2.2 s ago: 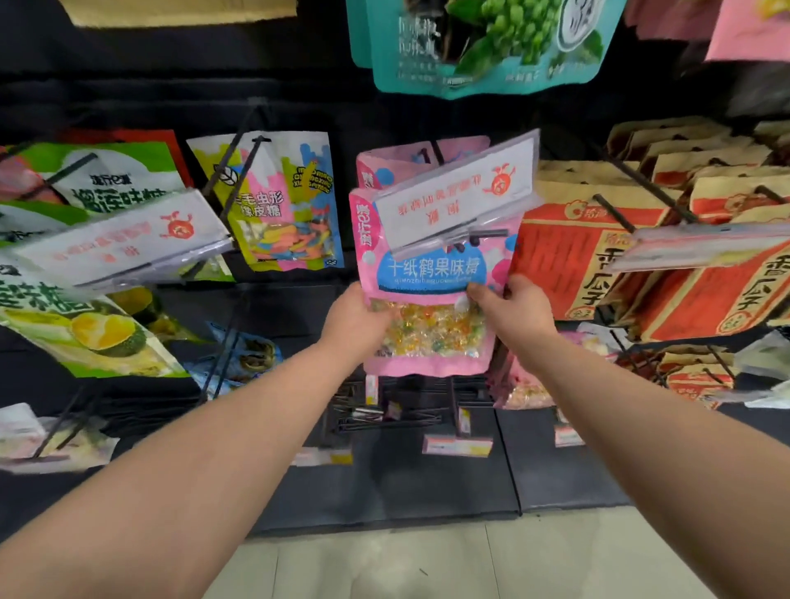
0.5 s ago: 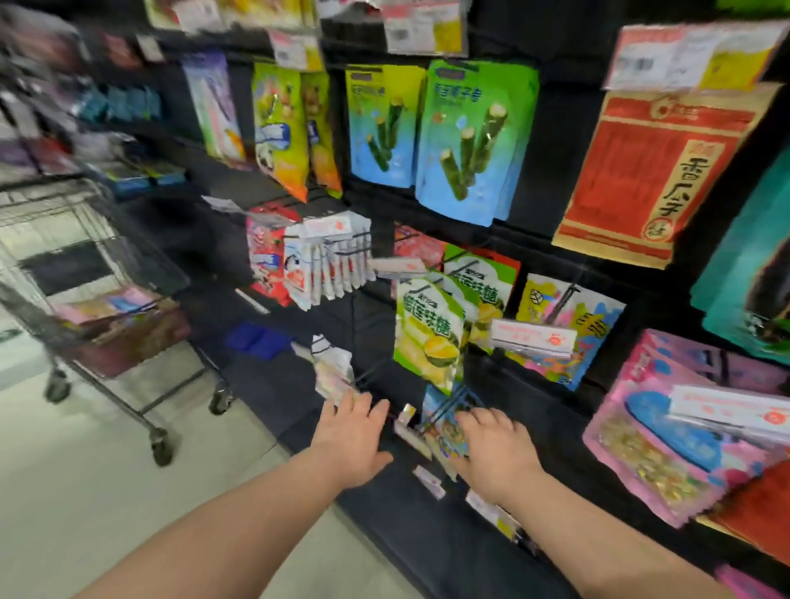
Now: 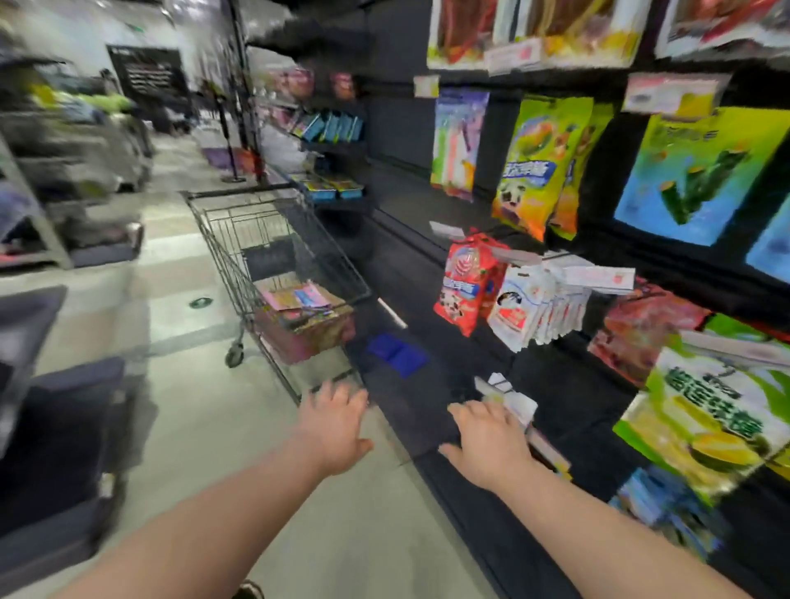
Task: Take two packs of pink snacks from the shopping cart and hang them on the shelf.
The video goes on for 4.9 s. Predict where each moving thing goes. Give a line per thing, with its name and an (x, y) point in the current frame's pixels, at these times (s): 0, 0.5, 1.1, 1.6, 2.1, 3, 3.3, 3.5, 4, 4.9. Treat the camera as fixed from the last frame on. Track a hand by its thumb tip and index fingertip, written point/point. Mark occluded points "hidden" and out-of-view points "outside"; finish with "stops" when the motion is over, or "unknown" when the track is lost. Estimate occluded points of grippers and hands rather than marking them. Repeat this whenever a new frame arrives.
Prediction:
left hand: (376, 435)/(363, 381) (275, 372)/(260, 337) (281, 309)/(268, 287) (251, 277)/(246, 259) (256, 272)/(256, 260) (276, 273)/(283, 270) (277, 278)/(282, 277) (278, 284)/(284, 285) (284, 293)/(290, 292) (293, 301)/(292, 303)
right hand: (439, 439)/(449, 404) (339, 360)/(345, 334) (324, 296)/(326, 284) (293, 271)/(300, 263) (287, 274)/(298, 269) (299, 279)/(314, 282) (296, 291)/(307, 297) (293, 299)/(305, 306) (301, 306)/(302, 311) (307, 311)/(312, 315)

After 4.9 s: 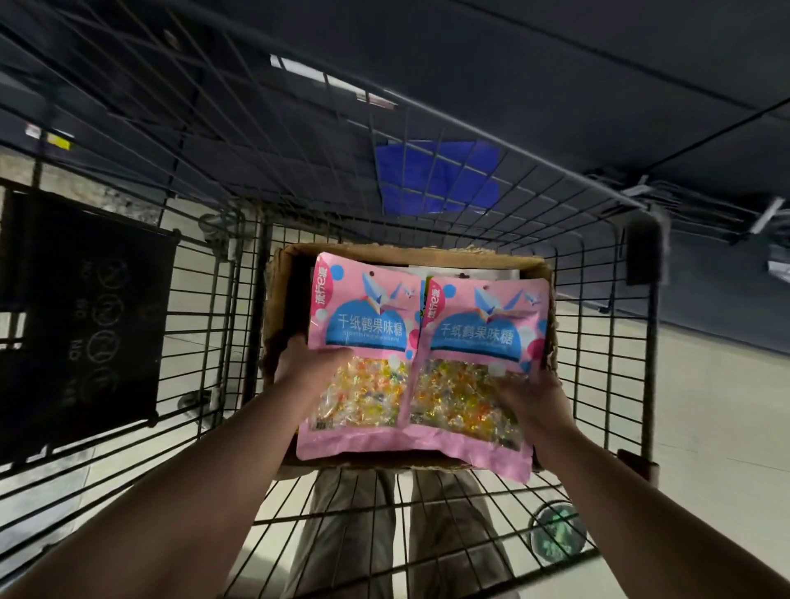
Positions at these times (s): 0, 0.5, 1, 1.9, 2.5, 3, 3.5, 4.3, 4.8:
pink fruit candy pack: (475, 371) (523, 373) outside hidden hidden hidden outside outside outside
pink fruit candy pack: (362, 358) (378, 360) (672, 319) outside outside outside outside outside outside
left hand: (351, 351)/(319, 339) (368, 357)/(353, 337) (650, 328)/(639, 284) outside outside outside outside outside outside
right hand: (487, 379)/(499, 370) (532, 385)/(533, 370) outside outside outside outside outside outside outside

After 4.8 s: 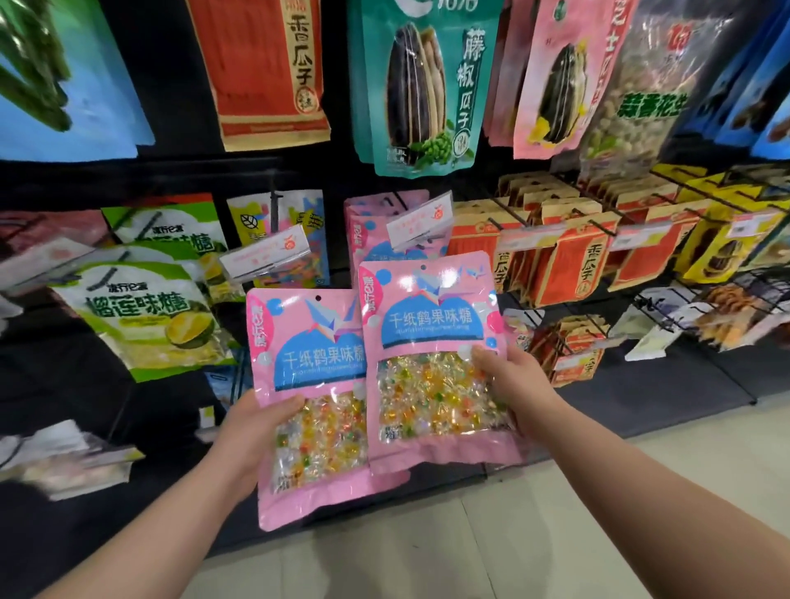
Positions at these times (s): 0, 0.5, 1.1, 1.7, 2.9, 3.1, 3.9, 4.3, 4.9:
pink fruit candy pack: (436, 361) (450, 330) (447, 324) (432, 313) (430, 243) (430, 243) (430, 243) hidden hidden
pink fruit candy pack: (316, 401) (332, 394) (325, 400) (321, 404) (397, 362) (421, 351) (425, 326) (410, 298) (403, 281)
left hand: (306, 398)/(303, 381) (319, 394)/(315, 379) (310, 397)/(308, 384) (303, 407)/(299, 391) (386, 380)/(373, 361) (397, 367)/(394, 352) (403, 332)/(385, 322) (390, 300)/(376, 294) (382, 288)/(367, 286)
right hand: (473, 347)/(468, 352) (467, 328)/(463, 333) (470, 323)/(464, 327) (458, 313)/(455, 315) (439, 329)/(433, 340) (454, 346)/(457, 337) (454, 317)/(455, 307) (435, 289)/(440, 289) (426, 274)/(437, 276)

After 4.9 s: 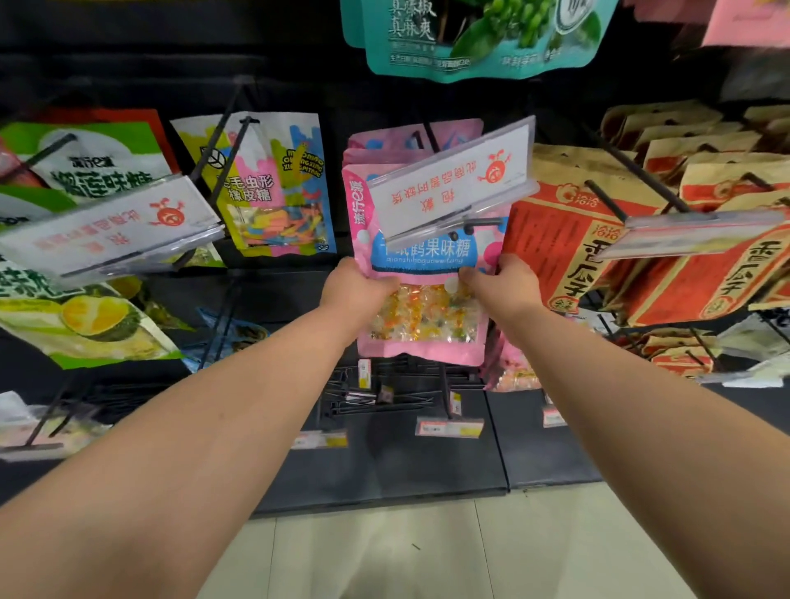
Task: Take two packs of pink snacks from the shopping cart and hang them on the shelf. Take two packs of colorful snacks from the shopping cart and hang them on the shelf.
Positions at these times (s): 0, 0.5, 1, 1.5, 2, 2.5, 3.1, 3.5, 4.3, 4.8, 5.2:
left hand: (393, 277)/(374, 269) (361, 322)/(323, 259) (184, 418)/(147, 316) outside unknown
right hand: (463, 264)/(481, 265) (442, 337)/(462, 283) (284, 407)/(304, 312) outside outside unknown

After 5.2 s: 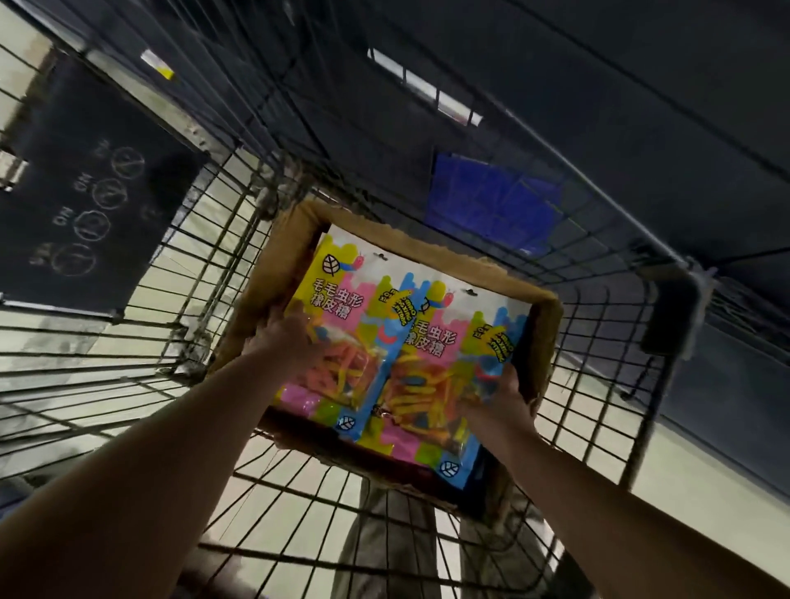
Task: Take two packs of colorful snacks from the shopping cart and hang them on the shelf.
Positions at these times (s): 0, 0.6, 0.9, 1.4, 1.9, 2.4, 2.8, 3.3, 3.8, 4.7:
colorful gummy worm pack: (442, 377) (452, 380) (447, 384) (554, 378) outside outside hidden hidden hidden hidden
colorful gummy worm pack: (346, 333) (334, 342) (328, 348) (375, 348) (653, 342) outside hidden hidden hidden hidden
left hand: (339, 343)/(302, 307) (319, 349)/(302, 343) (310, 374)/(300, 361) (353, 368)/(342, 346) (631, 380)/(610, 325) outside unknown
right hand: (454, 413)/(499, 360) (443, 387)/(457, 381) (455, 402)/(459, 397) (580, 386)/(596, 431) outside unknown

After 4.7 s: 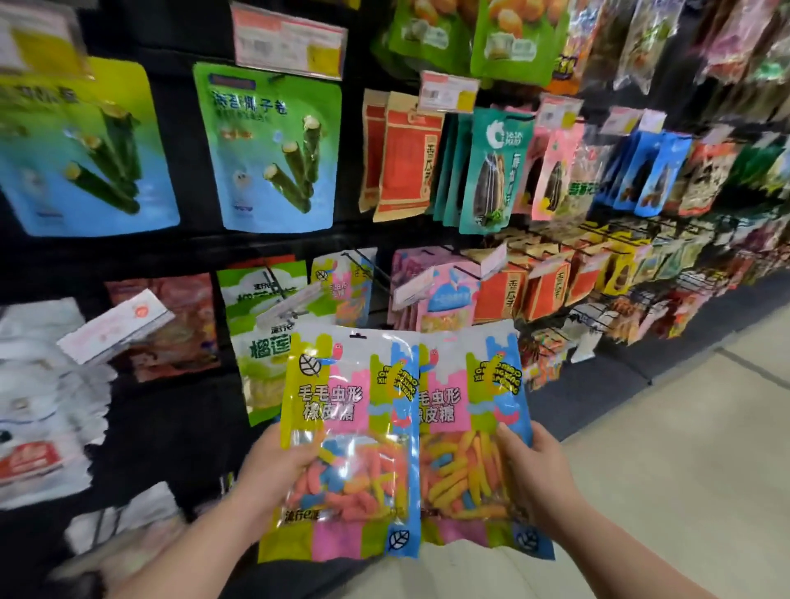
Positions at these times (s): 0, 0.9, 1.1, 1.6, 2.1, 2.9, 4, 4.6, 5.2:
colorful gummy worm pack: (474, 435) (448, 372) (440, 373) (429, 368) (416, 360) (378, 290) stops
colorful gummy worm pack: (348, 441) (371, 425) (362, 433) (352, 431) (358, 429) (398, 429) (425, 374) (406, 357) (375, 330)
left hand: (331, 443)/(328, 442) (353, 438)/(359, 433) (346, 448)/(346, 434) (339, 450)/(333, 437) (342, 450)/(343, 427) (391, 442)/(370, 432) (418, 376)/(395, 379) (397, 362)/(377, 367) (361, 343)/(337, 332)
right hand: (498, 426)/(491, 427) (467, 359)/(466, 364) (461, 360)/(455, 364) (451, 355)/(445, 359) (435, 347)/(431, 356) (430, 352)/(429, 355) (444, 358)/(441, 356) (426, 347)/(425, 346) (396, 334)/(398, 330)

